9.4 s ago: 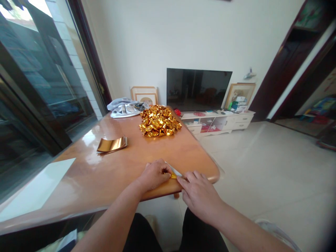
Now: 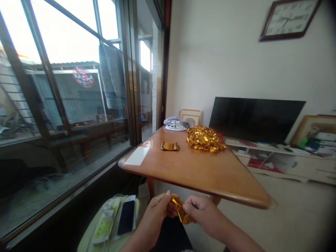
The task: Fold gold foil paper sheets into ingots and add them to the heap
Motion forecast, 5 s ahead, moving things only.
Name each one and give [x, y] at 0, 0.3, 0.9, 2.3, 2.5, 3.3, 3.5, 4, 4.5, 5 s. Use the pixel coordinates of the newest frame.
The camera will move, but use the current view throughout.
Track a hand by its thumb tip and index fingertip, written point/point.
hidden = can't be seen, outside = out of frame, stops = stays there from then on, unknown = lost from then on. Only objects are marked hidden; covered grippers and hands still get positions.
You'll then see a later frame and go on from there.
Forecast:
gold foil paper sheet: [181, 210] [183, 211] [184, 213] [177, 209] [178, 209] [175, 207] [174, 203] [186, 210] [186, 210] [182, 193]
left hand: [172, 193]/[179, 204] [180, 201]/[179, 210] [179, 197]/[178, 207] [170, 194]/[171, 205] [170, 194]/[170, 206] [167, 191]/[166, 205] [169, 188]/[166, 201] [182, 191]/[179, 205] [181, 194]/[178, 203] [182, 195]/[181, 197]
right hand: [183, 206]/[190, 215] [184, 205]/[189, 214] [184, 205]/[192, 214] [186, 208]/[182, 217] [186, 210]/[184, 220] [187, 209]/[190, 221] [191, 195]/[195, 207] [183, 199]/[186, 205] [183, 199]/[187, 205] [187, 195]/[188, 203]

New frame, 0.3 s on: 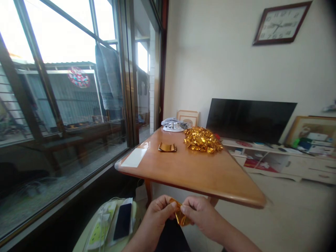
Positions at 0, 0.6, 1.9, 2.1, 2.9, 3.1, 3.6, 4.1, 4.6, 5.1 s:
gold foil paper sheet: [180, 213] [181, 216] [174, 211] [175, 211] [172, 210] [171, 205] [183, 213] [183, 213] [179, 195] [178, 197]
left hand: [177, 203]/[176, 212] [176, 200]/[175, 209] [167, 196]/[168, 208] [167, 196]/[167, 209] [164, 193]/[163, 208] [166, 190]/[163, 204] [179, 193]/[176, 207] [178, 196]/[175, 205] [179, 197]/[178, 199] [180, 194]/[179, 196]
right hand: [181, 207]/[186, 216] [181, 208]/[189, 216] [183, 211]/[180, 220] [183, 213]/[181, 223] [184, 211]/[188, 223] [188, 197]/[192, 209] [180, 201]/[183, 207] [180, 201]/[184, 207] [184, 197]/[185, 205] [183, 197]/[184, 205]

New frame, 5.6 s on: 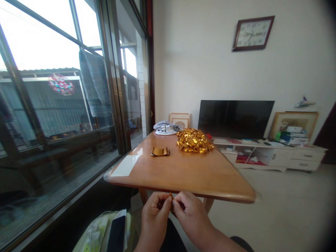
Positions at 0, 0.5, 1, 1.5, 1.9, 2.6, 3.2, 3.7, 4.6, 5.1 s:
gold foil paper sheet: [172, 197] [172, 200] [172, 199] [173, 202] [178, 216] [178, 222] [175, 215] [175, 212] [177, 218] [178, 217]
left hand: [171, 198]/[172, 200] [172, 199]/[171, 198] [173, 198]/[172, 200] [173, 198]/[170, 206] [170, 197]/[169, 206] [173, 203]/[173, 211] [169, 197]/[168, 205] [171, 197]/[169, 205] [182, 207]/[180, 217] [182, 206]/[180, 216]
right hand: [176, 201]/[178, 210] [176, 202]/[178, 211] [177, 202]/[178, 211] [177, 204]/[177, 213] [178, 203]/[180, 212] [177, 208]/[181, 214] [176, 206]/[180, 212] [182, 208]/[183, 213] [186, 207]/[186, 212] [186, 193]/[187, 202]

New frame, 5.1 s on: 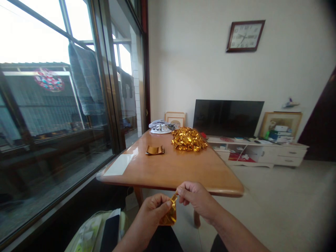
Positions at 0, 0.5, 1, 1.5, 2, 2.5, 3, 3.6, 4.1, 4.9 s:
gold foil paper sheet: [170, 213] [168, 202] [170, 199] [171, 198] [172, 200] [172, 202] [171, 209] [173, 202] [172, 202] [170, 210]
left hand: [174, 202]/[172, 212] [169, 197]/[171, 198] [172, 200]/[173, 199] [172, 200]/[173, 199] [171, 200]/[174, 201] [172, 203]/[175, 206] [172, 201]/[174, 206] [172, 203]/[174, 203] [173, 203]/[175, 204] [170, 200]/[171, 207]
right hand: [178, 190]/[179, 198] [175, 195]/[172, 198] [174, 193]/[173, 196] [174, 193]/[174, 198] [175, 195]/[175, 198] [175, 195]/[177, 200] [179, 194]/[177, 197] [175, 196]/[175, 201] [173, 197]/[174, 200] [177, 195]/[177, 199]

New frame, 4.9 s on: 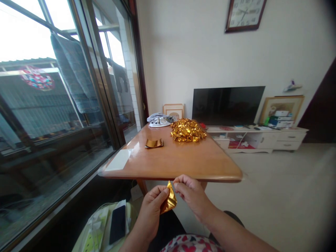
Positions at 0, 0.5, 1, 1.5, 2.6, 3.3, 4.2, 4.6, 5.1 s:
gold foil paper sheet: [170, 199] [174, 203] [178, 195] [175, 194] [171, 187] stops
left hand: [169, 190]/[170, 196] [175, 193]/[174, 202] [173, 194]/[175, 199] [169, 199]/[170, 199] [164, 192]/[166, 192] [165, 192]/[164, 188] [166, 192]/[164, 184] stops
right hand: [176, 185]/[176, 188] [174, 186]/[177, 192] [182, 181]/[183, 185] [184, 182]/[184, 185] [176, 191]/[176, 188] [179, 189]/[174, 188] [178, 191]/[172, 183] [179, 190]/[172, 181] [178, 190]/[171, 180]

